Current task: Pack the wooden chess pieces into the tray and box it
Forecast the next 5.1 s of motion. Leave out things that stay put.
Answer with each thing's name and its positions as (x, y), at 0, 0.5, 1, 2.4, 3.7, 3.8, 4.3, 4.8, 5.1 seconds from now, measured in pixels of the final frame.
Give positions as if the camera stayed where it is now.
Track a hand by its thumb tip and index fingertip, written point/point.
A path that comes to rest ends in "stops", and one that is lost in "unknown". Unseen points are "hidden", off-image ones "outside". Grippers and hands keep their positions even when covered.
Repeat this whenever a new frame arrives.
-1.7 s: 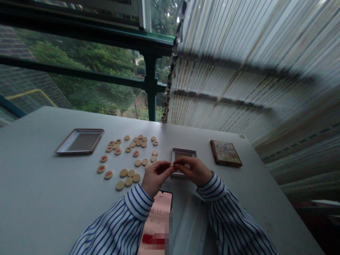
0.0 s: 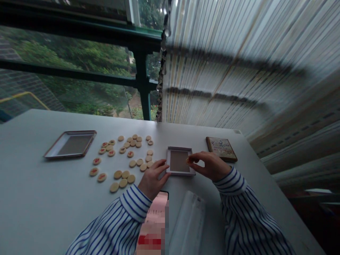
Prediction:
round wooden chess piece with red character: (189, 161) (191, 164) (189, 168) stops
right hand: (191, 164)/(187, 161) (192, 166)/(191, 165) (190, 169)/(190, 169) (192, 171)/(189, 171) stops

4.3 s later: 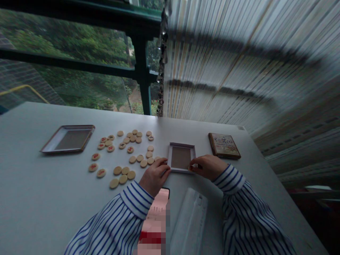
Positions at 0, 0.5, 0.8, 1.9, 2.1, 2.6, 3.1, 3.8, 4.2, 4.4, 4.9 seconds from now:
left hand: (170, 169)/(171, 169) (170, 169)/(171, 169) (169, 169)/(172, 169) (169, 169)/(171, 169) (169, 169)/(171, 168) (169, 169)/(171, 168) (169, 169)/(171, 167) (157, 159)/(157, 153) (129, 155)/(130, 148) (107, 155)/(108, 149) (122, 161)/(123, 153)
right hand: (191, 169)/(190, 167) (193, 168)/(189, 169) (193, 168)/(190, 169) (193, 168)/(190, 169) (195, 166)/(191, 164) (198, 162)/(193, 154) (197, 163)/(191, 155) (197, 154)/(194, 150) (196, 153)/(194, 151) (192, 156)/(189, 154) (166, 164)/(164, 159)

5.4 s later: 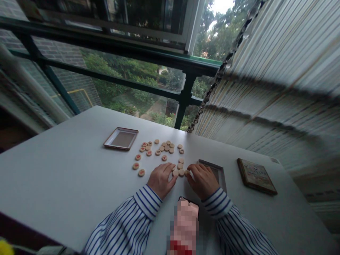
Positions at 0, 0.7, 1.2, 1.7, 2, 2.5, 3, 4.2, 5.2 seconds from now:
round wooden chess piece with black character: (187, 173) (186, 174) (186, 173) (186, 170) (182, 171) (181, 174) (178, 178) (175, 186) (175, 186)
left hand: (176, 175)/(177, 167) (176, 177)/(177, 167) (176, 178)/(177, 168) (176, 178)/(177, 168) (179, 178)/(180, 168) (180, 178)/(181, 171) (177, 181)/(179, 174) (153, 181)/(155, 172) (155, 182)/(158, 175)
right hand: (189, 173)/(188, 171) (188, 174)/(188, 174) (188, 173)/(187, 175) (187, 172)/(186, 170) (184, 173)/(182, 171) (184, 174)/(180, 173) (183, 176)/(181, 175) (179, 180)/(177, 177) (165, 182)/(165, 182)

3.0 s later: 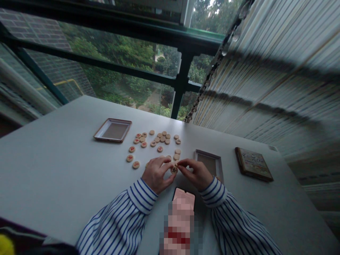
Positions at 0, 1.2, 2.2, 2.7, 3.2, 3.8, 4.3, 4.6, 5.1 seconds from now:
round wooden chess piece with black character: (174, 169) (170, 177) (170, 177) (170, 177) (170, 177) (170, 177) (170, 177) (170, 177) hidden
round wooden chess piece with red character: (161, 173) (161, 173) (160, 173) (159, 171) (158, 174) (159, 175) (162, 174) (169, 170) (187, 167)
left hand: (173, 173)/(175, 166) (148, 173)/(150, 165) (150, 175)/(153, 167) (156, 177)/(157, 167) (156, 177)/(159, 169) (158, 179)/(159, 171) (160, 178)/(161, 170) (168, 175)/(168, 166) (185, 171)/(186, 162)
right hand: (180, 167)/(177, 166) (175, 171)/(173, 168) (161, 174)/(161, 173) (160, 172)/(159, 172) (159, 172)/(159, 173) (162, 172)/(159, 173) (173, 171)/(169, 168) (190, 167)/(185, 164) (208, 165)/(202, 163)

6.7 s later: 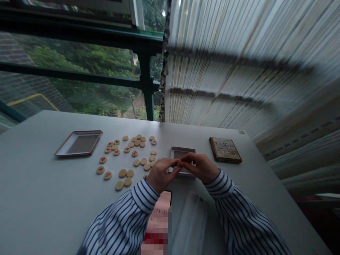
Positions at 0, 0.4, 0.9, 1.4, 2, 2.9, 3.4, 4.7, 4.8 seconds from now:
round wooden chess piece with red character: (180, 164) (178, 163) (177, 163) (186, 160) (187, 166) (185, 169) stops
left hand: (180, 169)/(181, 161) (178, 165)/(179, 161) (176, 162)/(178, 161) (170, 164)/(171, 159) (169, 167)/(171, 161) stops
right hand: (181, 164)/(180, 163) (182, 164)/(179, 162) (179, 167)/(178, 163) (187, 164)/(184, 162) (187, 167)/(188, 168) (185, 169)/(187, 169) (187, 166)/(185, 167) (188, 170)/(186, 173) (188, 170)/(186, 173)

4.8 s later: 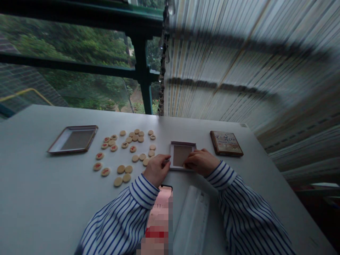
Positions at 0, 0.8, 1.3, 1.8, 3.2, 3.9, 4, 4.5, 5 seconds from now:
left hand: (169, 162)/(171, 157) (168, 162)/(171, 157) (169, 162)/(171, 157) (169, 162)/(171, 157) (167, 158)/(168, 154) (120, 165)/(120, 159) (114, 169)/(114, 163) (116, 181)/(115, 174) (121, 184)/(121, 176)
right hand: (188, 165)/(186, 168) (189, 165)/(186, 167) (188, 163)/(186, 165) (198, 154)/(196, 153) (197, 148)/(196, 147) (187, 153)/(184, 150) (181, 155)/(178, 152) (148, 172)/(146, 168) (125, 175)/(124, 174)

